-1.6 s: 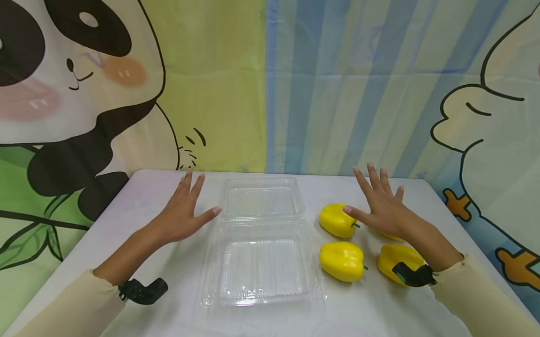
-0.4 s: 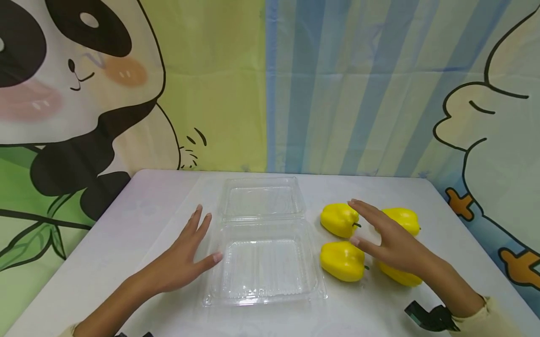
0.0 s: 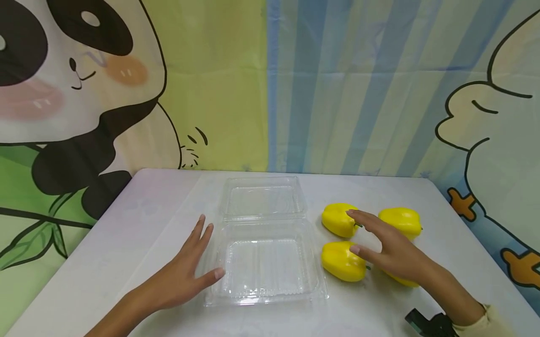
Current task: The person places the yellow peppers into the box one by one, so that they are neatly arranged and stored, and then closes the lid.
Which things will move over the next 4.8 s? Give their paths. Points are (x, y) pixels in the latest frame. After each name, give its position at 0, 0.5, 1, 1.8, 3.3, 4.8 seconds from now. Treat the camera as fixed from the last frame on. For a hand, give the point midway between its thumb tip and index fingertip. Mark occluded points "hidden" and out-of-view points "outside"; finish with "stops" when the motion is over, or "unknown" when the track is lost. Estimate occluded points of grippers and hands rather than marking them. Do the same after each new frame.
yellow bell pepper: (343, 261) (343, 261) (343, 261) (343, 262) (344, 252) (329, 247)
left hand: (214, 246) (218, 262) (222, 270) (226, 273) unknown
right hand: (347, 231) (346, 243) (342, 252) (341, 260) (343, 249) (332, 244)

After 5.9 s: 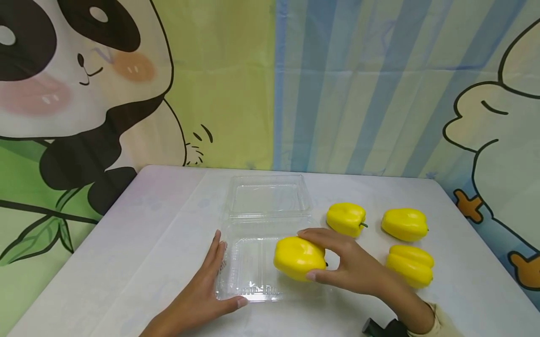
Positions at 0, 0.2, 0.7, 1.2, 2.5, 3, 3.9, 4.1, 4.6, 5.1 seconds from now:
yellow bell pepper: (300, 258) (293, 261) (274, 267) (259, 268) (245, 276) stops
right hand: (301, 256) (293, 259) (273, 266) (257, 268) (240, 276) (240, 276) (241, 266) (243, 261) (256, 250) (284, 240)

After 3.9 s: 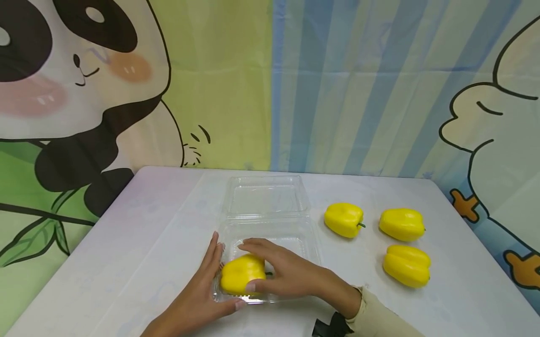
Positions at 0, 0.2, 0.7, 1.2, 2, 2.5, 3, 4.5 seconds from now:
right hand: (240, 268) (242, 262) (255, 251) (283, 241) (311, 231) (328, 224) (341, 214) (344, 219)

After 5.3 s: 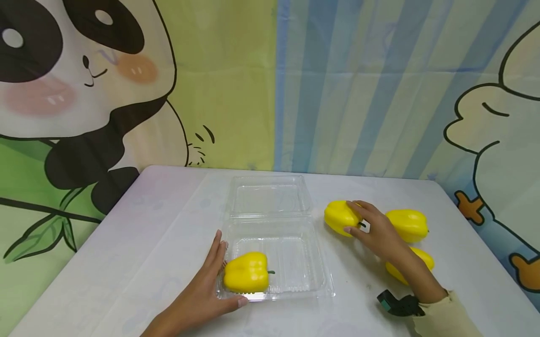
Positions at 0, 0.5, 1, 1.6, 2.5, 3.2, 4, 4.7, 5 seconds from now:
yellow bell pepper: (343, 218) (338, 214) (329, 214) (310, 218) (280, 224) (261, 231) (257, 230) (252, 232) (252, 232)
right hand: (345, 216) (341, 214) (333, 215) (315, 219) (284, 226) (262, 232) (258, 226) stops

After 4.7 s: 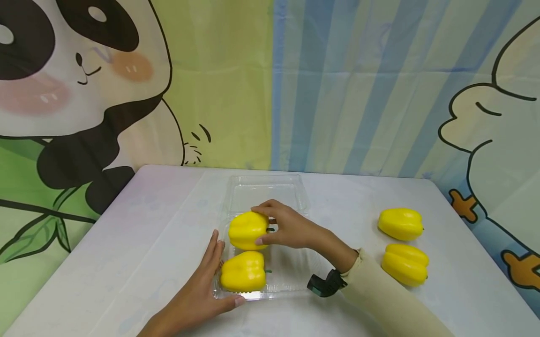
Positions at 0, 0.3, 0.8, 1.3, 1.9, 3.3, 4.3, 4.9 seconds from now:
right hand: (251, 226) (251, 227) (250, 229) (248, 231) (251, 231) (252, 233) (269, 225) (279, 236)

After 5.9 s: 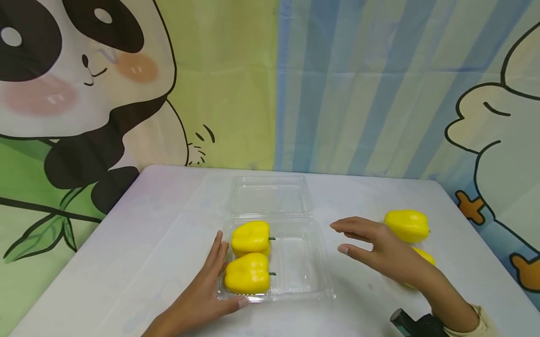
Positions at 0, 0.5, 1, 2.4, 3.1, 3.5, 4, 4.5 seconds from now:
yellow bell pepper: (417, 263) (417, 263) (417, 263) (412, 266) (406, 265) (399, 255) (391, 250) (375, 247)
right hand: (334, 240) (363, 247) (392, 252) (400, 268) (396, 262) (387, 252) (381, 246) (368, 244)

